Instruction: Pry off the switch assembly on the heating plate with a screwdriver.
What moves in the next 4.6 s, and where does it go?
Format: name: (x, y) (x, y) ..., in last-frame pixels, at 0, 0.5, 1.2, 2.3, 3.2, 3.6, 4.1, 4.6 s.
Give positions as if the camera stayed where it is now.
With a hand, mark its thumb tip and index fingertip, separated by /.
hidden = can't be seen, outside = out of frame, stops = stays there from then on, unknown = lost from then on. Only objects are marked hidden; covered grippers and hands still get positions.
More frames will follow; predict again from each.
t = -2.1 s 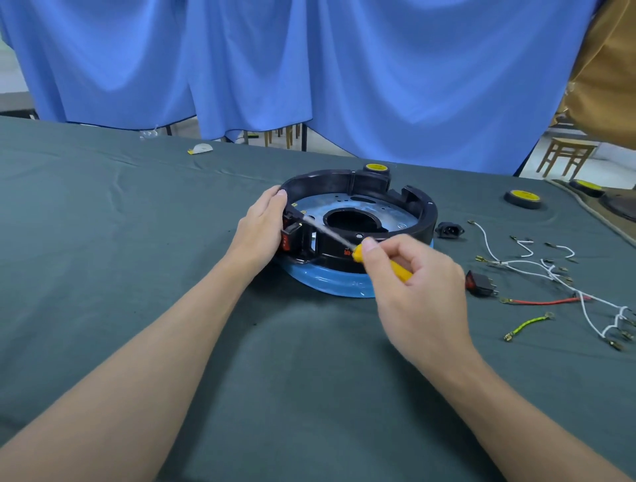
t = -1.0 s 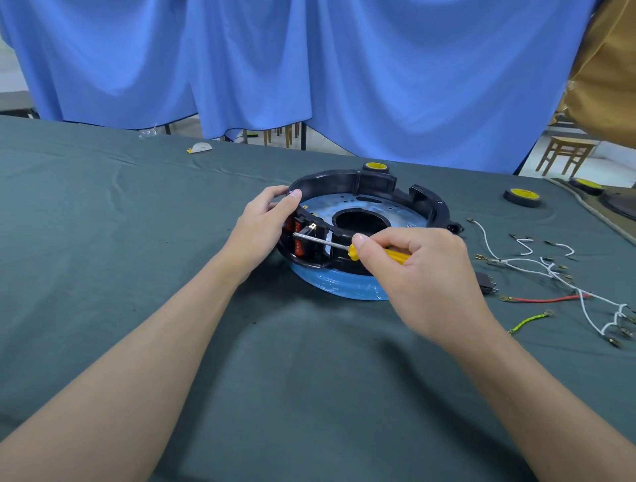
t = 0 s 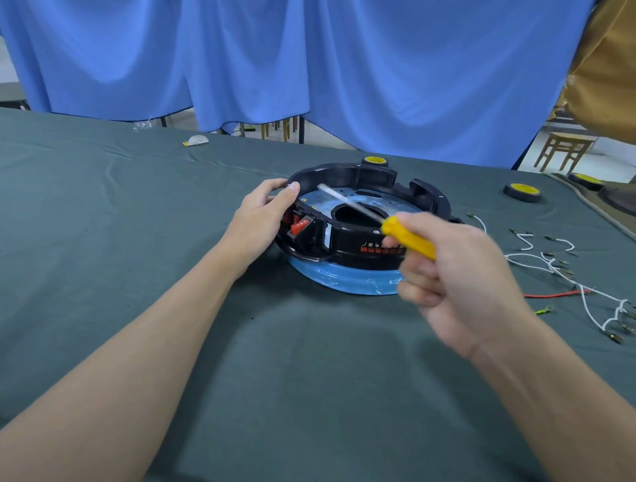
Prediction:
yellow-handled screwdriver: (391, 227) (353, 242) (366, 331) (391, 325) (504, 296) (535, 268) (447, 246) (420, 195)
black and red rocker switch: (302, 229) (299, 237) (284, 297) (365, 325) (491, 289) (488, 298) stops
left hand: (297, 183)/(299, 185) (299, 184)/(301, 187) (295, 182)/(301, 184) (295, 184)/(298, 182) (298, 185)/(299, 182) (297, 184)/(300, 182) (290, 189)/(301, 183) (282, 186)/(302, 186)
right hand: (393, 219)/(391, 243) (356, 223)/(363, 259) (360, 341)/(377, 328) (349, 338)/(375, 314) (459, 294)/(489, 285) (474, 259)/(510, 254) (408, 229)/(433, 265) (432, 202)/(415, 234)

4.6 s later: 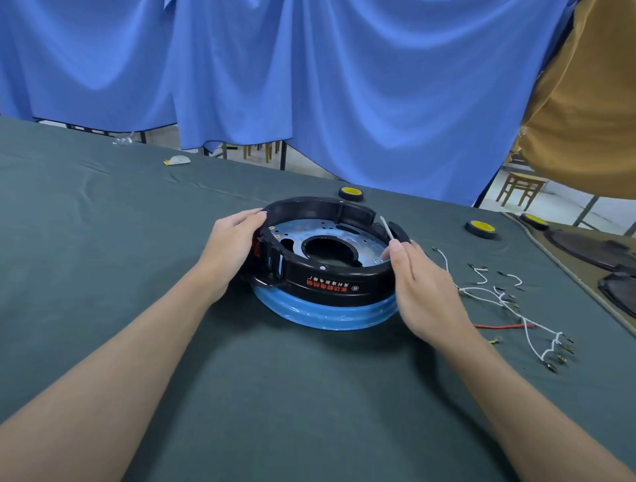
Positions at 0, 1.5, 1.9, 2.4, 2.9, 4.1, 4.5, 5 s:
round black and blue heating plate base: (328, 264) (301, 277) (311, 288) (319, 315) (319, 317) (322, 313) (323, 315) (327, 312)
yellow-handled screwdriver: (389, 234) (344, 256) (367, 243) (336, 242) (335, 250) (314, 233) (306, 238) (304, 239)
left hand: (262, 216)/(281, 217) (256, 233)/(269, 219) (258, 237)/(270, 221) (272, 232)/(289, 218) (272, 219)/(292, 221) (272, 230)/(286, 205) (272, 227)/(281, 202) (273, 233)/(300, 218)
right hand: (399, 241)/(384, 268) (299, 249)/(325, 271) (340, 240)/(353, 246) (325, 233)/(321, 245) (325, 238)/(324, 257) (328, 235)/(342, 254) (322, 237)/(348, 264) (323, 244)/(330, 268)

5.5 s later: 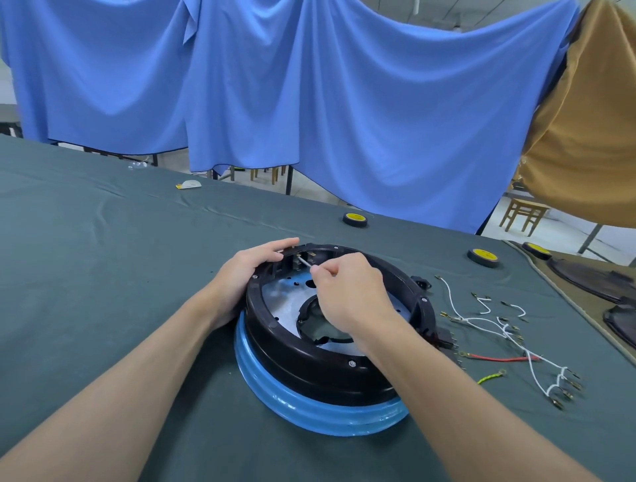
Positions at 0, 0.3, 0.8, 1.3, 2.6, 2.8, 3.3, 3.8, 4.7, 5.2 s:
round black and blue heating plate base: (328, 340) (327, 339) (332, 333) (320, 314) (322, 280) (321, 279) (321, 273) stops
yellow-handled screwdriver: (308, 264) (313, 270) (305, 265) (368, 272) (378, 250) (376, 265) (321, 279) (307, 318) (298, 297) (319, 310)
black and red rocker switch: (298, 260) (298, 260) (298, 260) (298, 260) (298, 260) (298, 260) (298, 260) (298, 260) (271, 274) (272, 274)
left hand: (280, 257)/(304, 241) (277, 259)/(302, 245) (277, 260)/(299, 242) (256, 255)/(265, 230) (237, 252)/(238, 258) (239, 251)/(239, 250) (244, 238)/(250, 247) (258, 237)/(277, 230) stops
right hand: (319, 265)/(334, 291) (320, 271)/(310, 284) (318, 263)/(331, 286) (362, 256)/(350, 259) (376, 253)/(378, 257) (371, 265)/(377, 258) (325, 281)/(324, 280) (292, 312)/(310, 320) (305, 295)/(317, 316) (318, 309)/(325, 314)

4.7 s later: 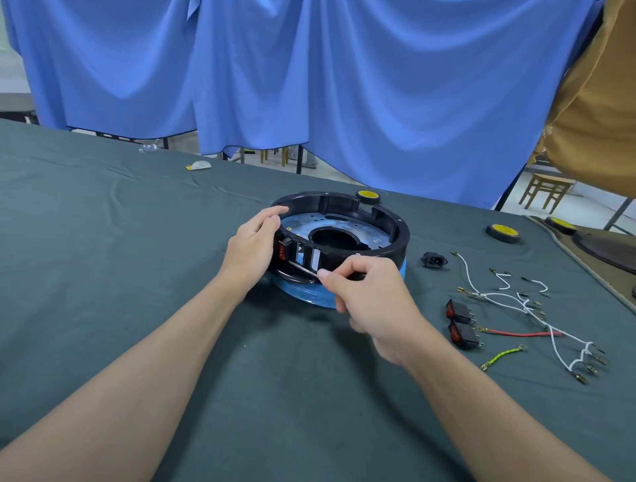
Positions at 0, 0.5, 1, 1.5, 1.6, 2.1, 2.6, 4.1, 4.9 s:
yellow-handled screwdriver: (312, 272) (334, 284) (342, 281) (317, 289) (317, 288) (351, 290) (320, 285) (269, 316) (439, 326)
black and red rocker switch: (285, 250) (288, 251) (287, 255) (287, 259) (290, 259) (292, 257) (283, 252) (266, 331) (440, 351)
left hand: (272, 216)/(291, 206) (271, 218)/(290, 208) (273, 221)/(294, 213) (274, 219)/(293, 213) (275, 219)/(293, 212) (262, 216)/(277, 204) stops
right hand: (319, 270)/(332, 291) (333, 284)/(341, 289) (382, 238)/(377, 290) (317, 267)/(348, 314) (320, 265)/(349, 314) (332, 261)/(361, 310) (323, 260)/(351, 311) (244, 332)/(254, 315) (405, 366)/(419, 340)

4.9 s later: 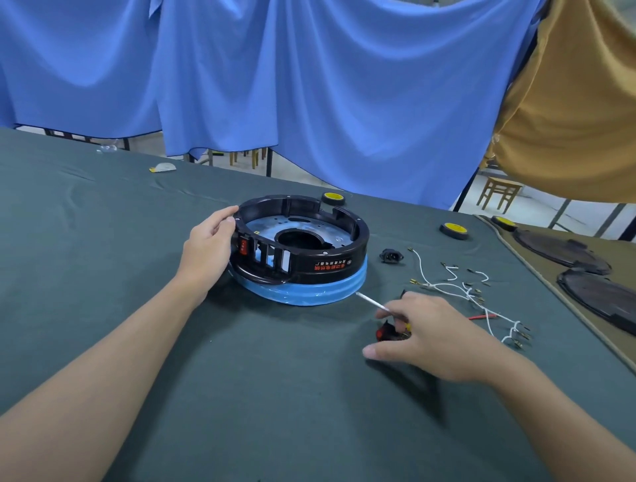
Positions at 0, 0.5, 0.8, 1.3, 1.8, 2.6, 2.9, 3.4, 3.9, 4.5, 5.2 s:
round black and blue heating plate base: (300, 250) (300, 250) (299, 249) (299, 250) (290, 268) (281, 287) (270, 297) (280, 298) stops
yellow-handled screwdriver: (390, 312) (393, 262) (387, 273) (381, 245) (311, 279) (338, 280) (307, 284) (287, 243) (276, 245) (273, 246) (284, 241)
black and red rocker switch: (389, 333) (383, 289) (375, 294) (377, 299) stops
left hand: (226, 217)/(241, 206) (227, 217)/(242, 206) (229, 216)/(243, 205) (240, 215)/(246, 215) (232, 223)/(250, 220) (223, 215)/(235, 241) (214, 222)/(224, 245) (208, 210)/(235, 227) (214, 216)/(238, 220) (218, 222)/(238, 222) (216, 222)/(237, 221)
right hand: (360, 349)/(373, 326) (375, 299)/(371, 268) (370, 304)/(363, 250) (346, 249)/(351, 246) (270, 277)/(290, 293) (293, 300)/(307, 312) (243, 294)/(259, 294) (265, 241)/(263, 250) (256, 241)/(253, 260) (258, 241)/(265, 263) (265, 233)/(268, 247)

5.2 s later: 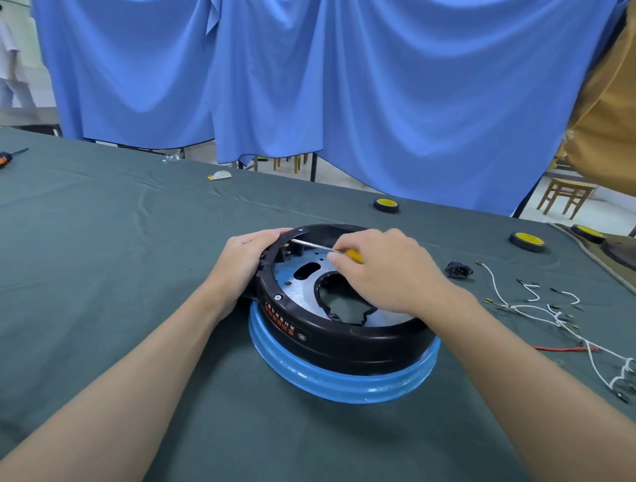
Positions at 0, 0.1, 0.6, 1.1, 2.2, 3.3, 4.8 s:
round black and blue heating plate base: (343, 313) (342, 312) (341, 290) (347, 275) (350, 266) (358, 263) (355, 264)
yellow-handled screwdriver: (350, 254) (376, 251) (422, 247) (425, 259) (403, 272) (361, 304) (373, 288)
left hand: (280, 233)/(300, 231) (280, 232)/(298, 231) (268, 229)/(292, 227) (265, 230)/(271, 252) (284, 234)/(273, 268) (296, 233)/(316, 236) (296, 237)/(314, 250)
right hand: (332, 246)/(332, 259) (365, 244)/(374, 259) (418, 244)/(430, 267) (420, 250)/(425, 257) (383, 254)/(396, 260) (343, 291)/(364, 319) (403, 244)/(389, 299)

